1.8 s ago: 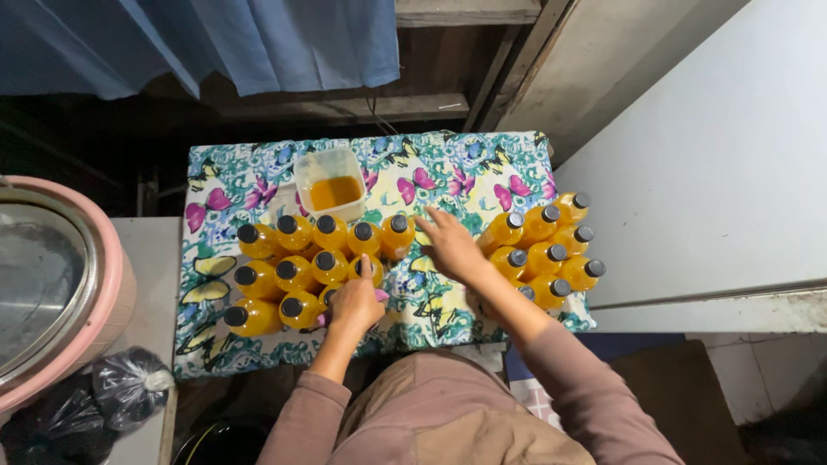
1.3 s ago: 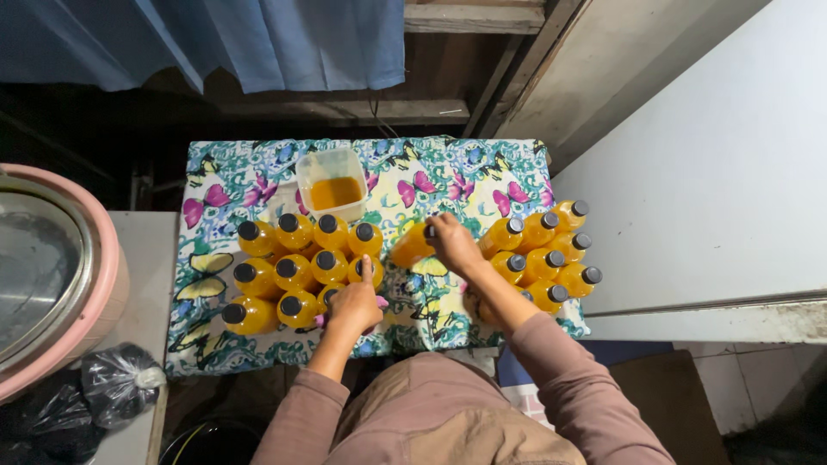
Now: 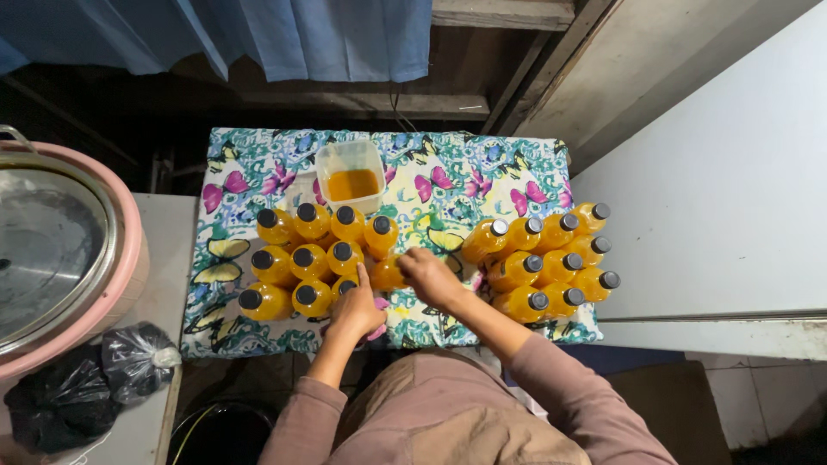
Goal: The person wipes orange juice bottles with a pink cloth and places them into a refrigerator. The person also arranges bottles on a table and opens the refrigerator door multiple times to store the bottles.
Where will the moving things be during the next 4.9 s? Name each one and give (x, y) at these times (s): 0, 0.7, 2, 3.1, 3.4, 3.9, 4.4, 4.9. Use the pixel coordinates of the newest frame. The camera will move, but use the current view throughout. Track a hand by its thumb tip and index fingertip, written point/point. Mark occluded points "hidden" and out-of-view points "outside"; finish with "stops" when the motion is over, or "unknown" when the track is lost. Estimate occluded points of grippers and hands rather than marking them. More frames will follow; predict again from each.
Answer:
orange juice bottle: (389, 274) (489, 278) (462, 270) stops
orange juice bottle: (346, 291) (346, 291) (409, 310) (447, 304) (462, 301) stops
orange juice bottle: (380, 236) (380, 236) (380, 236) (371, 255) (376, 253) (429, 251) (430, 235) (430, 235)
orange juice bottle: (345, 258) (345, 258) (345, 258) (345, 258) (345, 258) (345, 258) (345, 258) (379, 272)
pink cloth: (375, 331) (420, 317) (361, 328) (356, 318) (352, 318) (345, 318) (344, 328) (337, 326)
left hand: (383, 313)/(354, 262) (426, 321)/(412, 272) (370, 318)/(361, 307) (367, 310)/(330, 267) (360, 314)/(338, 270) (349, 314)/(331, 267) stops
right hand: (404, 280)/(401, 268) (494, 279)/(495, 260) (416, 308)/(414, 292) (384, 272)/(373, 236) (389, 260)/(388, 244) (446, 244)/(450, 231) (371, 276)/(366, 249) (389, 273)/(391, 255)

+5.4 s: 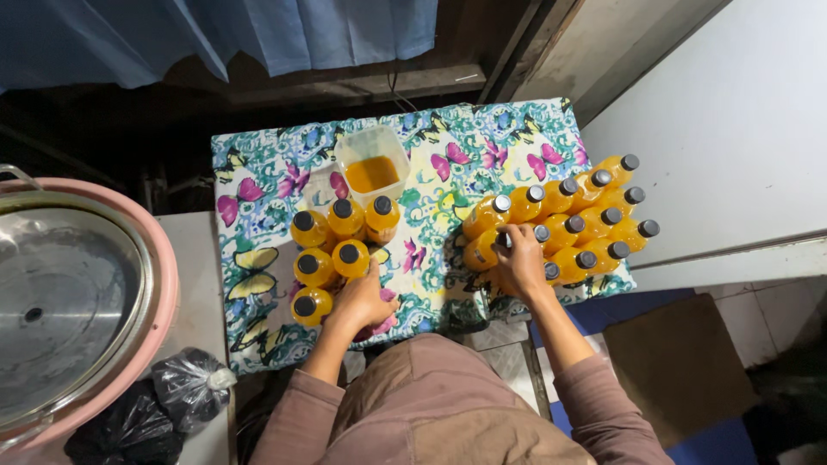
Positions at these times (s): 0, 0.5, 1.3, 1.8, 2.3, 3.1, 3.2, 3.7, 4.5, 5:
orange juice bottle: (369, 297) (378, 295) (480, 294) (501, 287) stops
orange juice bottle: (381, 218) (381, 218) (381, 218) (381, 218) (380, 220) (446, 229) (448, 227) (442, 223) stops
orange juice bottle: (351, 260) (351, 260) (351, 260) (351, 260) (351, 260) (351, 260) (351, 260) (350, 261) (451, 256) (428, 262)
pink cloth: (382, 313) (361, 298) (385, 302) (386, 305) (365, 308) (361, 310) (363, 309) (362, 309) (371, 306) (325, 311)
left hand: (396, 306)/(368, 255) (372, 288)/(354, 250) (397, 296)/(384, 255) (396, 300)/(385, 258) (373, 300)/(351, 252) (368, 303)/(342, 253) (371, 304)/(343, 252) (370, 304)/(335, 254) (379, 300)/(349, 251) (333, 298)/(313, 264)
right hand: (493, 246)/(500, 228) (398, 302)/(389, 273) (486, 295)/(491, 276) (503, 293)/(514, 268) (387, 233)/(382, 198) (461, 222)/(457, 207) (461, 219)/(456, 206) (363, 271)/(346, 251) (464, 255)/(460, 236) (362, 289)/(348, 265)

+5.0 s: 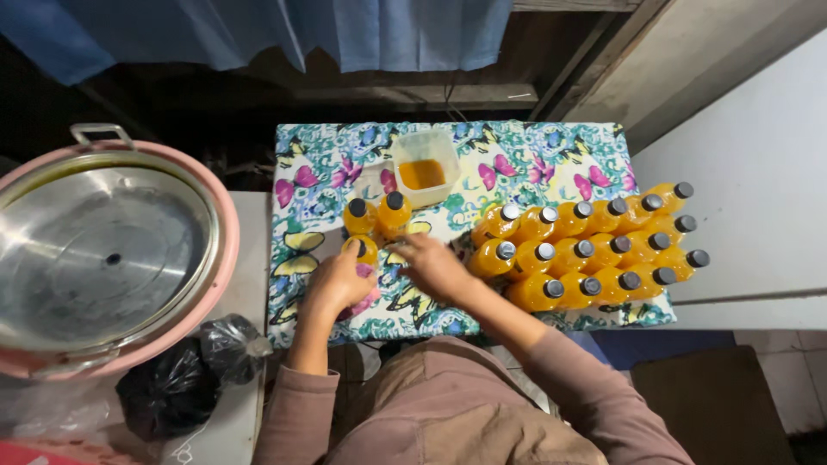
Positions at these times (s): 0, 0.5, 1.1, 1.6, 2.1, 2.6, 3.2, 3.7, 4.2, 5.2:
orange juice bottle: (355, 285) (363, 285) (470, 281) (467, 289) (474, 280) stops
orange juice bottle: (363, 251) (363, 251) (363, 251) (363, 251) (324, 250) (405, 245) (449, 222) stops
orange juice bottle: (394, 214) (394, 214) (394, 214) (394, 214) (394, 214) (394, 214) (394, 214) (382, 230) (423, 264) (444, 247)
orange juice bottle: (359, 217) (359, 217) (359, 217) (359, 217) (359, 217) (359, 217) (359, 217) (359, 217) (359, 217) (342, 245)
pink cloth: (363, 289) (341, 300) (396, 296) (376, 299) (318, 300) (340, 294) (346, 295) (344, 296) (356, 288) (338, 317)
left hand: (373, 278)/(356, 244) (348, 289)/(333, 255) (405, 288)/(390, 253) (383, 292)/(358, 255) (323, 292)/(292, 248) (342, 289)/(318, 243) (350, 290)/(326, 242) (350, 291)/(323, 241) (361, 285)/(339, 233) (347, 309)/(316, 262)
right hand: (401, 273)/(391, 248) (366, 297)/(360, 277) (476, 285)/(477, 265) (457, 284)/(457, 261) (336, 269)/(318, 243) (414, 241)/(409, 228) (426, 232)/(421, 209) (387, 234)/(377, 225) (426, 263)/(417, 248) (345, 254)/(332, 236)

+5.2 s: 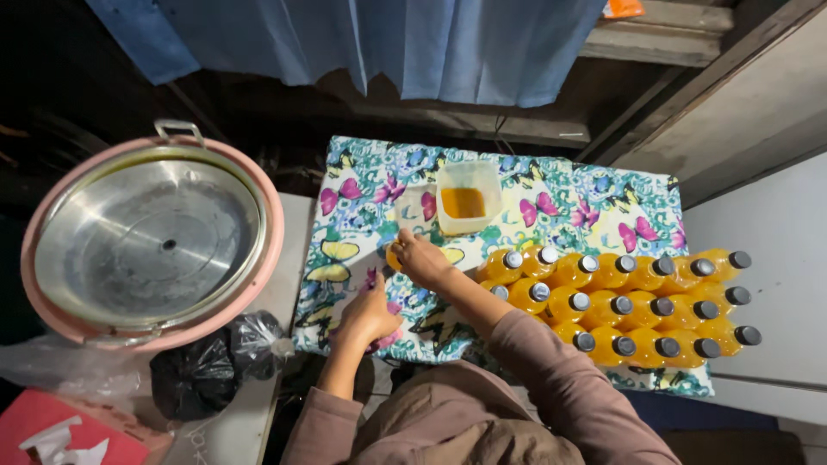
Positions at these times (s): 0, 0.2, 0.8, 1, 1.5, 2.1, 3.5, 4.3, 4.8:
orange juice bottle: (397, 256) (415, 275) (496, 317) (533, 312) (533, 312) (533, 312) hidden hidden hidden
pink cloth: (388, 325) (402, 316) (458, 320) (500, 309) (665, 361) (745, 414) outside outside outside
lower refrigerator door: (769, 403) (769, 403) (769, 403) (769, 403) (769, 403) (769, 403) (769, 403) outside outside
left hand: (398, 319)/(374, 269) (409, 313)/(386, 265) (469, 316)/(453, 262) (517, 304)/(501, 254) (678, 376)/(683, 339) (702, 396)/(722, 391) outside/(826, 439) outside outside
right hand: (401, 265)/(391, 246) (423, 281)/(421, 266) (496, 322)/(490, 302) (508, 333)/(514, 285) (673, 370)/(688, 337) outside/(810, 403) outside outside outside

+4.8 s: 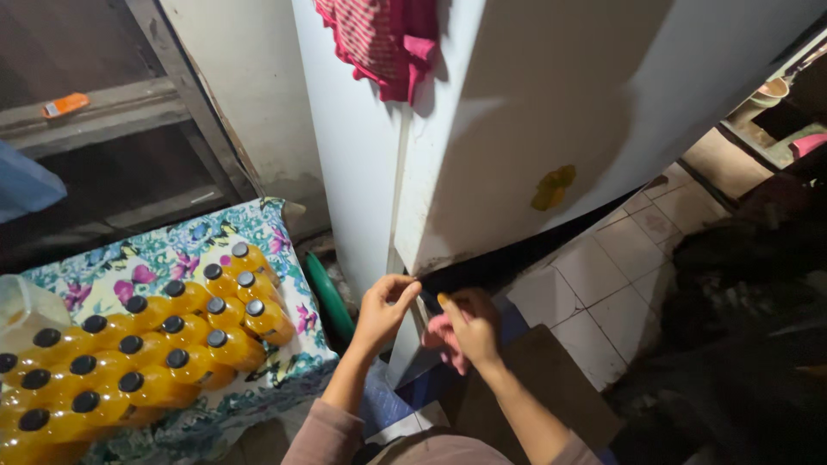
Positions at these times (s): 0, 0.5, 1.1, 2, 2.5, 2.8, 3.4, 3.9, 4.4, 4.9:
pink cloth: (446, 340) (551, 458) (553, 402) (669, 375) (699, 385) (693, 374) (728, 372) (708, 368) (707, 363) (694, 352)
lower refrigerator door: (465, 291) (566, 303) (624, 345) (731, 302) (794, 297) stops
dark purple plastic bag: hidden (580, 293) (580, 293) (580, 293) (647, 303) (751, 323) outside stops
left hand: (418, 288)/(415, 286) (500, 441)/(512, 426) (516, 423)/(523, 400) (627, 332)/(653, 306) (666, 294)/(677, 285) (746, 321)/(762, 316) (715, 351)/(727, 334) (666, 324)/(686, 293) (653, 326)/(675, 295) (637, 344)/(639, 307)
right hand: (444, 300)/(452, 299) (539, 414)/(546, 374) (561, 373)/(589, 357) (673, 352)/(701, 341) (694, 355)/(719, 344) (694, 359)/(718, 346) (729, 356)/(755, 335) (724, 345)/(729, 337) (714, 339)/(736, 320) (707, 331)/(735, 317)

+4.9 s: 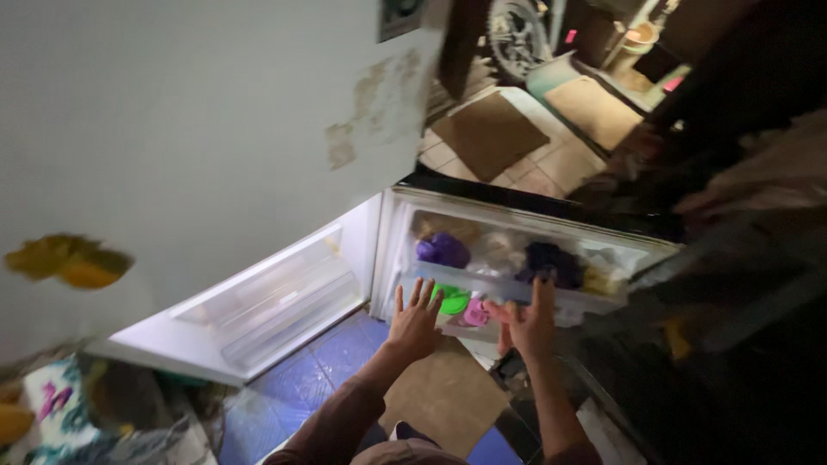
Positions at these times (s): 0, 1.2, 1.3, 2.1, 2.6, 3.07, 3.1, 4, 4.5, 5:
pink cloth: (501, 325) outside outside outside outside outside outside outside outside outside
left hand: (439, 333)/(439, 291) outside outside outside outside outside outside outside outside outside
right hand: (512, 300)/(536, 281) (123, 446)/(112, 449) (92, 464)/outside (105, 453)/outside outside (197, 458)/(182, 451) (214, 454)/(200, 444) outside outside outside

